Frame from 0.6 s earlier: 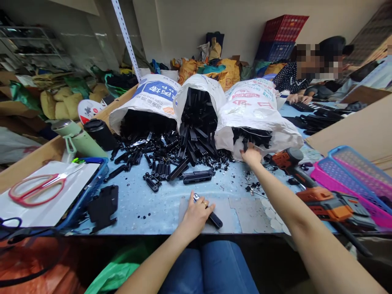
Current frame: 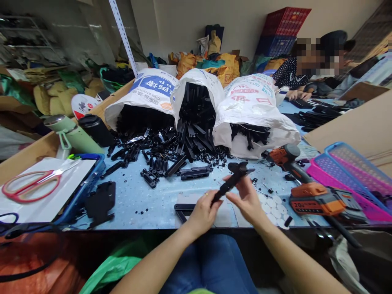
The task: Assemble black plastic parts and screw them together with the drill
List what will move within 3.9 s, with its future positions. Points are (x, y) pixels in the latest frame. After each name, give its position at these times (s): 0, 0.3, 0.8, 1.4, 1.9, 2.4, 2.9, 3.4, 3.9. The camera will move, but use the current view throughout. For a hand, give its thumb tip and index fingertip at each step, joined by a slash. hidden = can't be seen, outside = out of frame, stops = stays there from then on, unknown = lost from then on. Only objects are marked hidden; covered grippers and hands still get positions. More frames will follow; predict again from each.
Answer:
black hinged plastic arm assembly: (189, 209) (190, 210) (188, 212) (202, 204) (202, 204) (201, 204) (202, 203) (208, 204) (205, 205)
long black plastic bracket: (232, 180) (219, 221) (221, 214) (234, 211) stops
left hand: (219, 200)/(223, 190) (207, 210)/(211, 205) (211, 221)/(207, 207) (206, 159)/(207, 158) (205, 158)/(204, 159) (189, 195)/(188, 199) (190, 195)/(190, 194) (210, 213)/(209, 195) (218, 218)/(217, 203)
right hand: (233, 190)/(231, 177) (226, 226)/(228, 219) (224, 218)/(229, 213) (234, 215)/(236, 209) (225, 160)/(226, 158) (226, 178)/(226, 176) (219, 202)/(219, 201) (224, 217)/(220, 201) (225, 215)/(219, 202)

